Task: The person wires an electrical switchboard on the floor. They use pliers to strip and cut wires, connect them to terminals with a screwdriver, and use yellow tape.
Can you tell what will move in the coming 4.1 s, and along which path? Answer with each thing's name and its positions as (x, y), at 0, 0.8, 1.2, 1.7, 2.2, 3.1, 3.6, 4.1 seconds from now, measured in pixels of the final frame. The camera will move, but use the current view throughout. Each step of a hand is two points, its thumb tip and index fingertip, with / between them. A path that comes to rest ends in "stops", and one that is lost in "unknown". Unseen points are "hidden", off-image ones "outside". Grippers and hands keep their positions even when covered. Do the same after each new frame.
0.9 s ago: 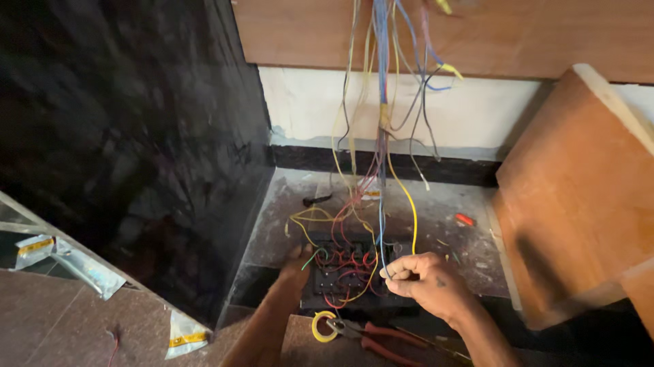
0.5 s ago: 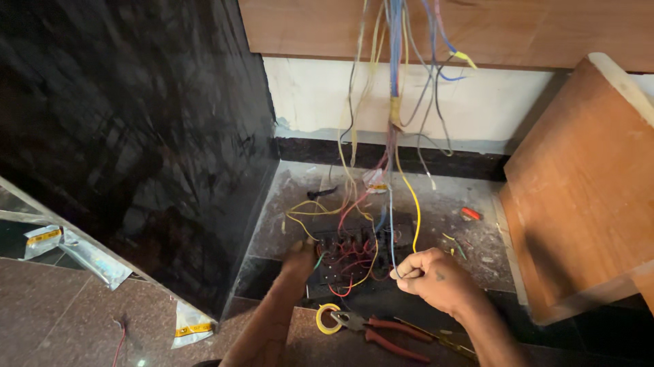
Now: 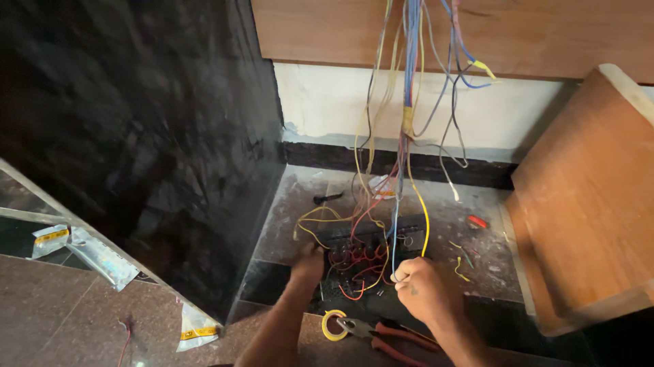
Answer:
blue wire: (393, 267) (383, 243) (384, 245) (385, 261) (390, 251) hidden hidden (387, 235)
left hand: (321, 246)/(321, 243) (387, 254)/(382, 254) (389, 260)/(382, 263) (383, 271)/(376, 272) (348, 250)/(343, 249) (337, 232)/(333, 228) (372, 238)/(368, 230) (406, 262)/(404, 252)
right hand: (398, 280)/(398, 277) (395, 292)/(393, 282) (390, 296)/(386, 285) (386, 271)/(382, 258) (380, 268)/(377, 254) (371, 262)/(370, 247) (373, 260)/(373, 244) (381, 264)/(381, 249)

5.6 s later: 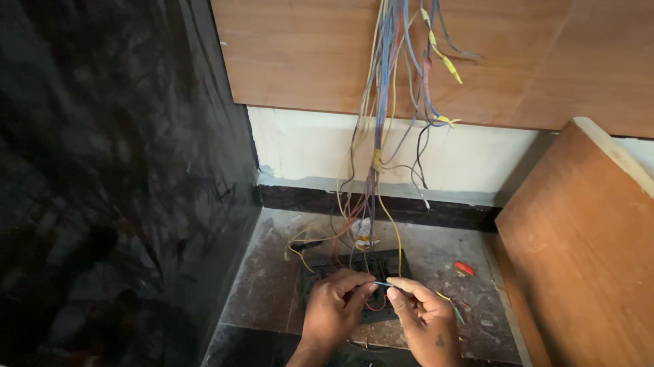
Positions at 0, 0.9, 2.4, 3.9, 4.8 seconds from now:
blue wire: (380, 283) (378, 281) (383, 281) (309, 213) (393, 290)
left hand: (373, 287)/(371, 280) (371, 283)/(368, 278) (374, 282)/(373, 275) (309, 225)/(317, 219) (397, 296)/(394, 282)
right hand: (392, 294)/(390, 282) (388, 291)/(388, 280) (391, 289)/(390, 278) outside outside

